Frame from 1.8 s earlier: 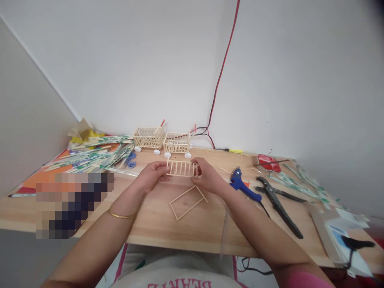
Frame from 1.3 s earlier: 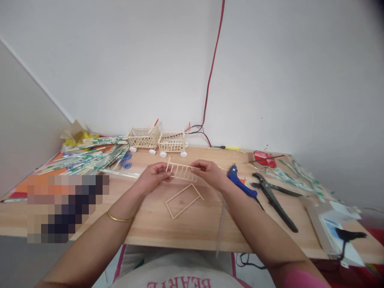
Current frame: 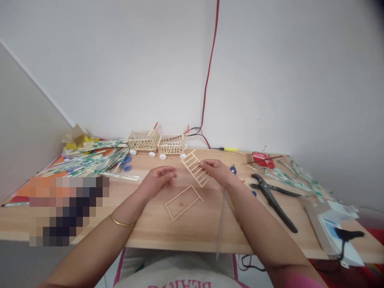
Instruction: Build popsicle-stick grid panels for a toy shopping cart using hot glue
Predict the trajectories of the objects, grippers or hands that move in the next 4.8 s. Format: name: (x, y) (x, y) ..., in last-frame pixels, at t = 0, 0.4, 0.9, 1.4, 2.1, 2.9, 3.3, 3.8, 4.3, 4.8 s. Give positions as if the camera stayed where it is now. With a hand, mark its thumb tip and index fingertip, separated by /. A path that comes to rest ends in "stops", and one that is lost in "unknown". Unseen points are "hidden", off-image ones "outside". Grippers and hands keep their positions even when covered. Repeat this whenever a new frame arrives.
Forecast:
ladder-like wooden stick grid panel: (196, 168) (203, 165) (200, 167) (200, 172) (199, 173) (199, 173) (196, 170) (190, 172) stops
open rectangular wooden stick frame: (184, 203) (184, 203) (185, 201) (181, 178) (183, 183) (179, 188) (182, 183) (183, 186) stops
left hand: (176, 175)/(176, 172) (167, 201)/(163, 200) (171, 195)/(172, 197) (170, 178)/(167, 178) (171, 190)/(168, 192) (170, 181)/(166, 181) (170, 180)/(168, 179) (167, 182)/(168, 184) stops
right hand: (200, 164)/(198, 169) (207, 161)/(207, 167) (205, 165)/(203, 164) (205, 168)/(201, 165) (197, 172)/(193, 170) (201, 167)/(202, 169) (197, 180)/(205, 174) (195, 176)/(194, 174) (192, 178)/(191, 177) (193, 178)/(192, 177)

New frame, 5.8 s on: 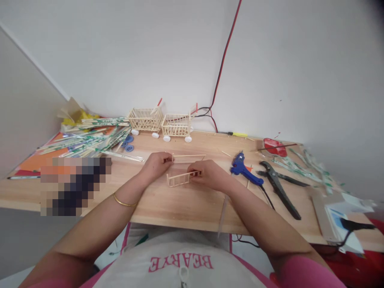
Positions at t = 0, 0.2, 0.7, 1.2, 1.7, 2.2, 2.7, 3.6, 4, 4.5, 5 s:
ladder-like wooden stick grid panel: (182, 178) (183, 179) (183, 178) (187, 156) (187, 149) (183, 149) (187, 151) (188, 154) (189, 156) (190, 156) (188, 161)
left hand: (172, 163)/(173, 165) (172, 162)/(172, 165) (173, 163)/(172, 165) (170, 160)/(170, 163) (190, 161)/(190, 161) (192, 160)/(191, 160) (191, 159)/(189, 160) (192, 163)/(191, 163) (191, 165)/(192, 164) (191, 166)/(194, 165) (194, 170)/(197, 164)
right hand: (194, 178)/(189, 178) (196, 179)/(191, 177) (200, 176)/(193, 176) (200, 161)/(197, 160) (199, 160)/(198, 158) (200, 159)/(200, 156) (200, 159)/(200, 157) (198, 165)/(196, 158) (199, 168)/(196, 159) stops

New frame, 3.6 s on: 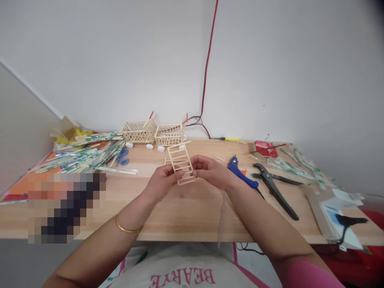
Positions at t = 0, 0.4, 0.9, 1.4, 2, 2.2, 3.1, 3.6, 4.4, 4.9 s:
ladder-like wooden stick grid panel: (181, 164) (182, 166) (183, 166) (181, 171) (178, 170) (178, 170) (173, 167) (172, 166) (166, 163) (161, 165)
black plier-style cutter: (272, 182) (272, 182) (272, 182) (272, 182) (272, 182) (272, 182) (272, 182) (272, 184) (206, 178) (199, 176)
left hand: (185, 172)/(185, 173) (185, 175)/(187, 173) (185, 175)/(188, 174) (188, 180)/(191, 173) (188, 179)/(187, 178) (188, 178)/(187, 177) (183, 172)/(181, 170) (181, 171)/(178, 168) stops
right hand: (192, 174)/(190, 167) (192, 178)/(189, 169) (192, 177)/(188, 168) (190, 179)/(187, 170) (193, 176)/(191, 177) (192, 176)/(190, 175) (252, 164)/(252, 160) (269, 192)/(275, 177) (216, 195)/(209, 173) (208, 186)/(205, 166)

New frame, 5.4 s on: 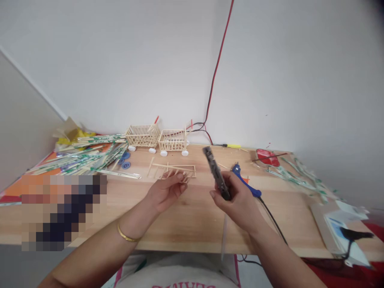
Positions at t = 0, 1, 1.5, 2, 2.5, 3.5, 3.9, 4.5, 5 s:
black plier-style cutter: (217, 174) (206, 180) (205, 183) (203, 182) (204, 192) (202, 185) stops
left hand: (185, 175)/(181, 175) (185, 176)/(184, 174) (187, 176)/(189, 171) (185, 176)/(186, 171) (183, 175)/(184, 173) stops
right hand: (212, 190)/(215, 179) (207, 192)/(207, 177) (209, 192)/(209, 178) (212, 188)/(210, 173) (211, 190)/(209, 175) (206, 192)/(205, 179) (206, 194)/(206, 183) (205, 200)/(206, 184) (203, 198)/(207, 187)

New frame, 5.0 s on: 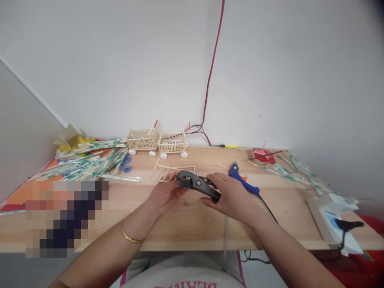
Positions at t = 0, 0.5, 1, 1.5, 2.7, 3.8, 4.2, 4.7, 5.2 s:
black plier-style cutter: (201, 185) (200, 184) (199, 182) (200, 184) (198, 184) (195, 179) (206, 180) (220, 174) (207, 170)
left hand: (186, 179)/(185, 177) (185, 179)/(185, 175) (185, 178)/(184, 174) (184, 181)/(185, 176) (182, 182)/(183, 176) (181, 178)/(180, 173) (184, 177)/(183, 175) (181, 172)/(180, 171) (186, 176)/(187, 171)
right hand: (204, 198)/(207, 187) (203, 198)/(211, 190) (200, 191)/(209, 186) (203, 196)/(211, 187) (201, 193)/(208, 188) (203, 188)/(204, 183) (210, 197)/(207, 191) (215, 174)/(228, 165) (191, 177)/(189, 176)

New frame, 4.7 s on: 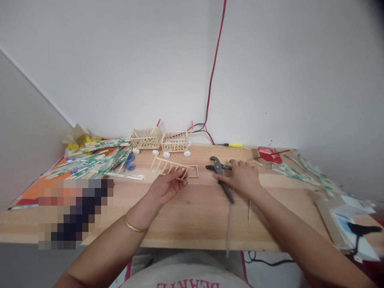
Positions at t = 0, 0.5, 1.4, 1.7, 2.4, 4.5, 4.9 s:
ladder-like wooden stick grid panel: (170, 169) (174, 173) (174, 169) (176, 170) (181, 171) (169, 168) (169, 167)
black plier-style cutter: (223, 174) (209, 169) stops
blue hot glue gun: (243, 179) (243, 179) (243, 179) (243, 179) (243, 179) (257, 165) (238, 171)
right hand: (218, 174)/(231, 164) (193, 176)/(191, 175) (196, 173)/(192, 174) (191, 176)/(191, 177) (192, 172)/(195, 176) (247, 169)/(242, 174) unknown

